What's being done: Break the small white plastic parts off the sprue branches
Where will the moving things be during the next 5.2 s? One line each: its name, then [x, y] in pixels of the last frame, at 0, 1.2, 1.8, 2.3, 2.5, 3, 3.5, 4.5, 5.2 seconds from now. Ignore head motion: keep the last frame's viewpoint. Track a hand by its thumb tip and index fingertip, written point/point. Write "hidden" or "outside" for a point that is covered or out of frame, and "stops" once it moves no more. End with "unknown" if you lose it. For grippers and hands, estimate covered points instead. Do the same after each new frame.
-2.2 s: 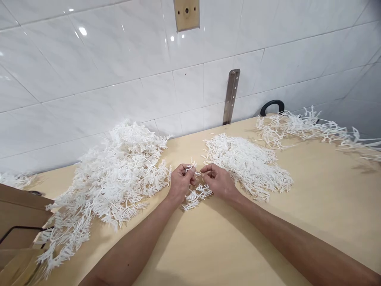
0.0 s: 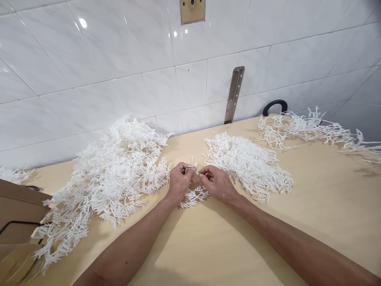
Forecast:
small white plastic sprue twig: [193, 172] [193, 168] [199, 172] [202, 174] [203, 170] [201, 160] [191, 151] stops
branched white plastic sprig: [194, 196] [194, 196] [194, 196] [194, 196] [194, 196] [194, 196] [196, 176] [195, 176] [194, 172]
left hand: [197, 168]/[193, 169] [196, 164]/[195, 170] [202, 171]/[196, 170] [205, 179]/[199, 180] [203, 174]/[197, 174] [198, 166]/[195, 165] [187, 159]/[184, 159] [191, 164]/[188, 164] [202, 174]/[199, 181]
right hand: [202, 176]/[201, 176] [211, 168]/[212, 169] [206, 168]/[204, 169] [204, 171]/[204, 176] [207, 166]/[209, 171] [210, 163]/[209, 167] [208, 176]/[201, 173] [210, 171]/[205, 170] [207, 169]/[207, 166]

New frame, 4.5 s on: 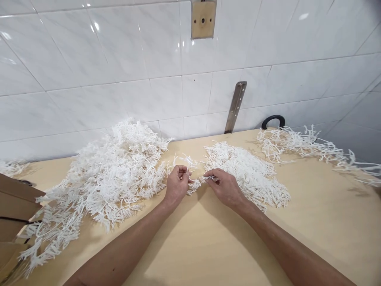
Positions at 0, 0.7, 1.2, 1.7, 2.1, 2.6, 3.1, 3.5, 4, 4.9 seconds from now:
branched white plastic sprig: [196, 184] [194, 179] [194, 180] [197, 176] [196, 176] [191, 179] [194, 174] [193, 162] [195, 160] [193, 165]
left hand: [191, 171]/[188, 170] [202, 181]/[198, 189] [193, 168]/[193, 177] [197, 173]/[192, 171] [194, 172]/[198, 177] [202, 176]/[203, 181] [199, 174]/[198, 179] [197, 172]/[195, 178] [199, 171]/[200, 180] [201, 174]/[197, 184]
right hand: [209, 179]/[205, 178] [207, 176]/[206, 174] [204, 179]/[203, 179] [203, 175]/[206, 175] [206, 174]/[207, 173] [201, 177]/[203, 175] [201, 179]/[202, 176] [201, 179]/[200, 177] [203, 174]/[201, 183] [201, 176]/[203, 184]

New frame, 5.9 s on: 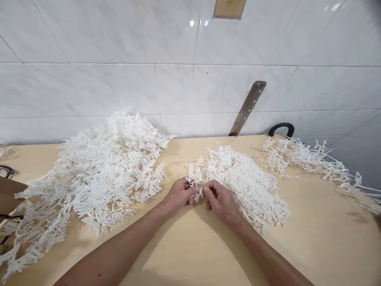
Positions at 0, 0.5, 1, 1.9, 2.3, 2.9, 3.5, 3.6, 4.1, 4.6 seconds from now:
right hand: [204, 187]/[206, 193] [206, 187]/[205, 190] [206, 189]/[202, 190] [218, 182]/[217, 181] [206, 188]/[202, 189] [206, 188]/[203, 190] [204, 189]/[202, 191] [204, 187]/[204, 190] [220, 180]/[222, 182] [205, 190]/[202, 189]

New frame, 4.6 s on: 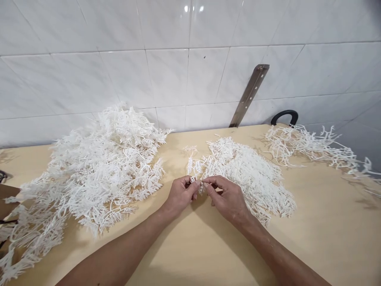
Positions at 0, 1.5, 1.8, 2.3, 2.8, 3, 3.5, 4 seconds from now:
branched white plastic sprig: [198, 185] [198, 183] [198, 183] [198, 182] [196, 182] [194, 179] stops
tiny white forked plastic piece: hidden hidden hidden hidden hidden [205, 181] [218, 186] [219, 186]
right hand: [206, 184]/[203, 184] [213, 185]/[206, 185] [211, 185]/[206, 183] [210, 185]/[206, 185] [204, 183]/[204, 186] [209, 178]/[208, 182] [220, 185]/[219, 185] [220, 187]/[223, 186]

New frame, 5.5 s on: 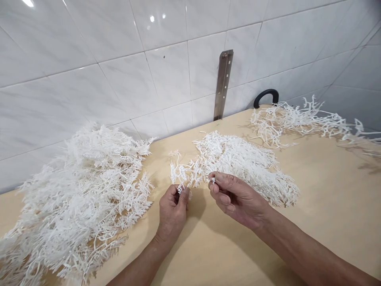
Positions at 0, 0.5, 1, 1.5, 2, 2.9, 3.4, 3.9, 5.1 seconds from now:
tiny white forked plastic piece: [213, 180] [224, 190] [223, 191] [223, 194] [227, 192] [189, 192] [191, 199] [192, 200] hidden
right hand: [216, 177]/[211, 181] [224, 183]/[219, 188] [225, 184]/[219, 189] [224, 186]/[219, 190] [227, 186]/[223, 191] [191, 196]/[190, 195] [192, 193]/[197, 204] [192, 192]/[198, 204] [193, 196]/[192, 200]

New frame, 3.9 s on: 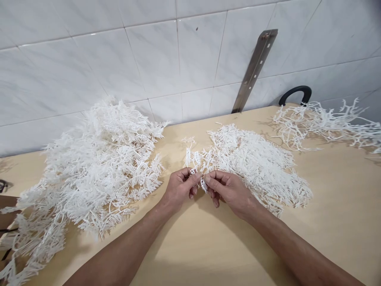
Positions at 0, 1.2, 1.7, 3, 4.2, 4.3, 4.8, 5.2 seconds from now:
right hand: [205, 177]/[208, 189] [205, 181]/[203, 184] [208, 181]/[209, 187] [219, 184]/[214, 186] [212, 182]/[207, 183] [211, 183]/[208, 185] [208, 183]/[204, 188] [208, 185]/[206, 189]

